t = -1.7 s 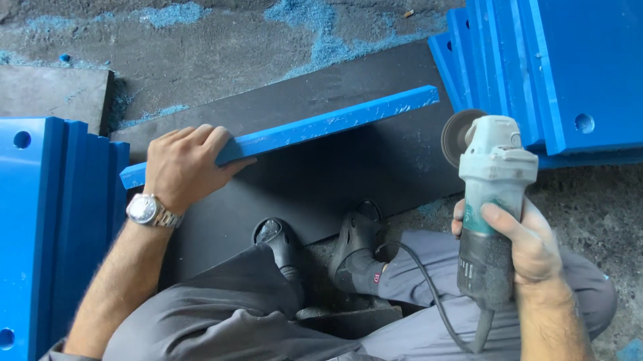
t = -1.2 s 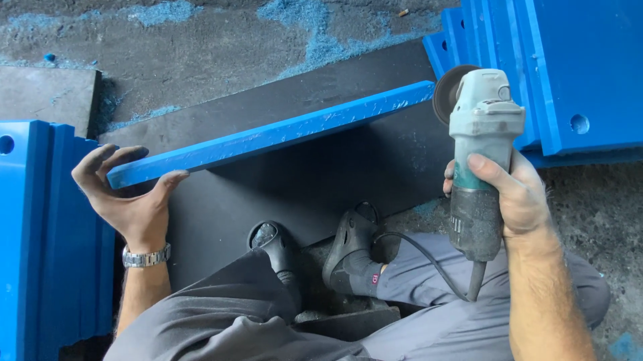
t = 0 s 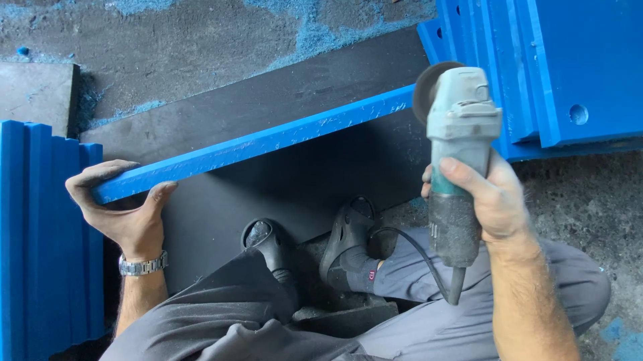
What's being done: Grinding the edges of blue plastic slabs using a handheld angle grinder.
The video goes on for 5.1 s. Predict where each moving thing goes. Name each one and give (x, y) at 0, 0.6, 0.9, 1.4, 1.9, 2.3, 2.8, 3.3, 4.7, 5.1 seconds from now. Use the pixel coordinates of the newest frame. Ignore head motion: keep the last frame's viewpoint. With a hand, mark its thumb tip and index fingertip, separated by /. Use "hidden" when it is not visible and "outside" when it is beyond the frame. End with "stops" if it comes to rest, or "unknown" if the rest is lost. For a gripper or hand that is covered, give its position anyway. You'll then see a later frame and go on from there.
angle grinder: (459, 158) (413, 175) (451, 159) (394, 177) (314, 198) (357, 185) (290, 208) (173, 239) (152, 257) (136, 259)
blue plastic slab: (269, 139) (269, 140) (267, 138) (267, 137) (266, 138) (256, 141) (240, 145) (243, 150) (236, 156) (243, 156)
left hand: (175, 186)/(114, 176) (177, 187)/(115, 177) (177, 185)/(114, 177) (178, 184)/(112, 175) (179, 182)/(113, 173) (175, 184)/(102, 173) (159, 187)/(103, 173) (155, 185)/(104, 172) (155, 186)/(106, 176) (158, 187)/(111, 176)
right hand: (448, 159)/(442, 142) (408, 180)/(406, 160) (433, 160)/(428, 146) (376, 189)/(375, 172) (301, 217)/(309, 183) (339, 189)/(347, 166) (265, 222)/(277, 196) (146, 265)/(174, 220) (123, 281)/(152, 240) (102, 280)/(139, 239)

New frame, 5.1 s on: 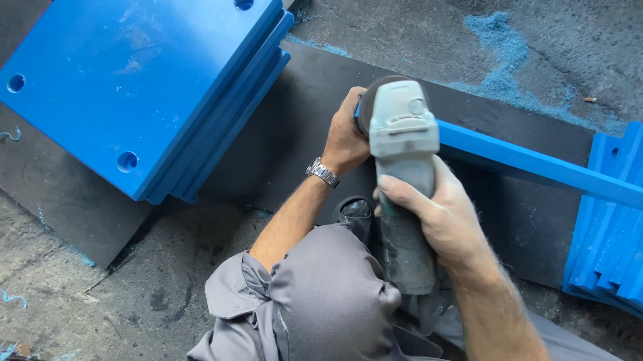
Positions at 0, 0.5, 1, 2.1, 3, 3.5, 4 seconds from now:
angle grinder: (404, 178) (468, 230) (582, 267) (617, 347) outside outside (595, 227)
blue plastic slab: (507, 155) (514, 155) (505, 161) (491, 116) (530, 130) (540, 132) (573, 123)
left hand: (395, 129)/(377, 99) (399, 136)/(384, 104) (404, 144)/(392, 111) (388, 69)/(379, 41) (560, 124)/(565, 82) (565, 127)/(574, 87) (595, 138)/(592, 102)
right hand: (390, 179)/(394, 163) (489, 222)/(465, 208) (620, 256)/(582, 238) outside/(612, 322) outside outside (566, 254)/(621, 238)

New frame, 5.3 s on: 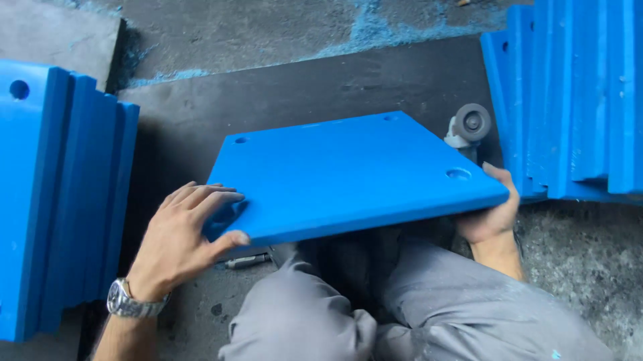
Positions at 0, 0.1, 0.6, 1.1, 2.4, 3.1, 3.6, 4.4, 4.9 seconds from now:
blue plastic slab: (347, 175) (323, 186) (342, 187) (207, 190) outside outside outside outside outside
blue plastic slab: (629, 90) hidden hidden hidden hidden hidden outside outside (606, 125)
left hand: (249, 236)/(236, 195) (217, 225)/(199, 197) (221, 210)/(233, 227) (61, 306)/(101, 299) (43, 226)/outside (19, 193)/outside (307, 139)/(298, 106) (440, 73)/(443, 90) outside
right hand: (492, 166)/(467, 163) (477, 178)/(450, 171) (488, 182)/(471, 186) (413, 149)/(406, 138) (206, 133)/(220, 121) (414, 222)/(425, 200) (575, 198)/(631, 185) outside unknown

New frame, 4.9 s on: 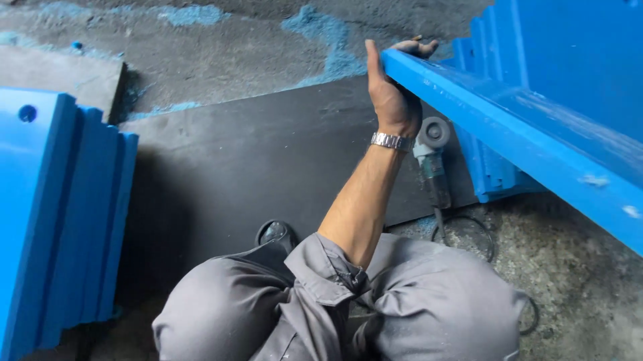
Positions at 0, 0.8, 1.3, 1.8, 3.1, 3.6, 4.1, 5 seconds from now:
angle grinder: (432, 160) (432, 160) (432, 160) (432, 160) (436, 222) (584, 194) (558, 202) (510, 219)
blue plastic slab: (532, 135) (332, 129) (336, 128) (316, 136) (335, 128) (318, 136) (328, 154) (333, 168)
left hand: (371, 50)/(413, 47) (155, 128)/(155, 126) (342, 97)/(326, 93) (373, 158)/(381, 102) (322, 142)/(289, 119) (227, 149)/(187, 131) (237, 178)/(211, 159) (243, 193)/(215, 169)

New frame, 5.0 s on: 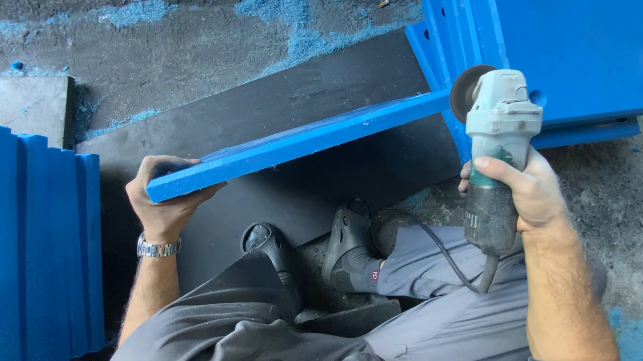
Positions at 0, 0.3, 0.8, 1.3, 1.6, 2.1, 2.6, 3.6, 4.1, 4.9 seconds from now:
angle grinder: (497, 158) (471, 166) (401, 179) (472, 168) (315, 207) (388, 194) (277, 220) (257, 236) (212, 274) (286, 244)
blue plastic slab: (311, 138) (307, 142) (309, 141) (305, 139) (309, 137) (303, 140) (295, 141) (285, 150) (304, 147) (312, 147)
left hand: (220, 181)/(185, 159) (219, 181)/(185, 159) (219, 179)/(184, 159) (220, 180)/(185, 159) (221, 177)/(182, 159) (218, 181)/(177, 163) (209, 179)/(169, 164) (207, 182)/(173, 166) (211, 191)/(179, 165) (216, 185)/(179, 170)
right hand: (481, 161)/(478, 145) (453, 179)/(453, 156) (388, 200)/(392, 169) (452, 174)/(451, 154) (300, 240)/(312, 196) (362, 204)/(369, 179) (249, 248)/(266, 209) (228, 262)/(250, 223) (172, 293)/(192, 256) (269, 257)/(272, 227)

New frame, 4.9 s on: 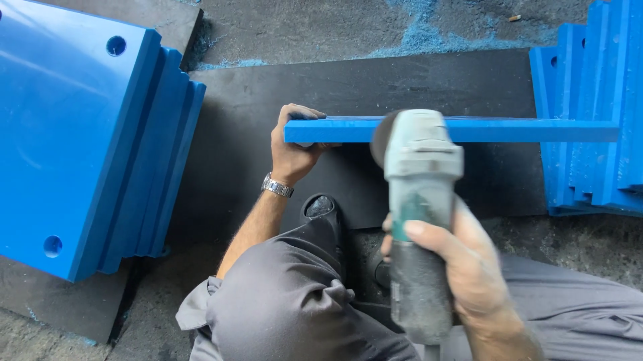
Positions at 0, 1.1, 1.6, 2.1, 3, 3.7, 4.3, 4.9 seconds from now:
angle grinder: (420, 216) (533, 218) (527, 229) outside outside outside outside outside
blue plastic slab: (452, 130) (428, 128) (419, 127) (422, 118) (456, 46) (520, 52) (560, 107) (478, 71)
left hand: (338, 141)/(313, 116) (336, 142)/(310, 116) (331, 141)/(307, 115) (328, 131)/(309, 105) outside (492, 54)/outside (418, 138)/(439, 99) (366, 100)/(374, 64)
right hand: (417, 221)/(408, 195) (538, 221)/(512, 198) (543, 241)/(517, 205) outside outside outside/(641, 231) outside outside

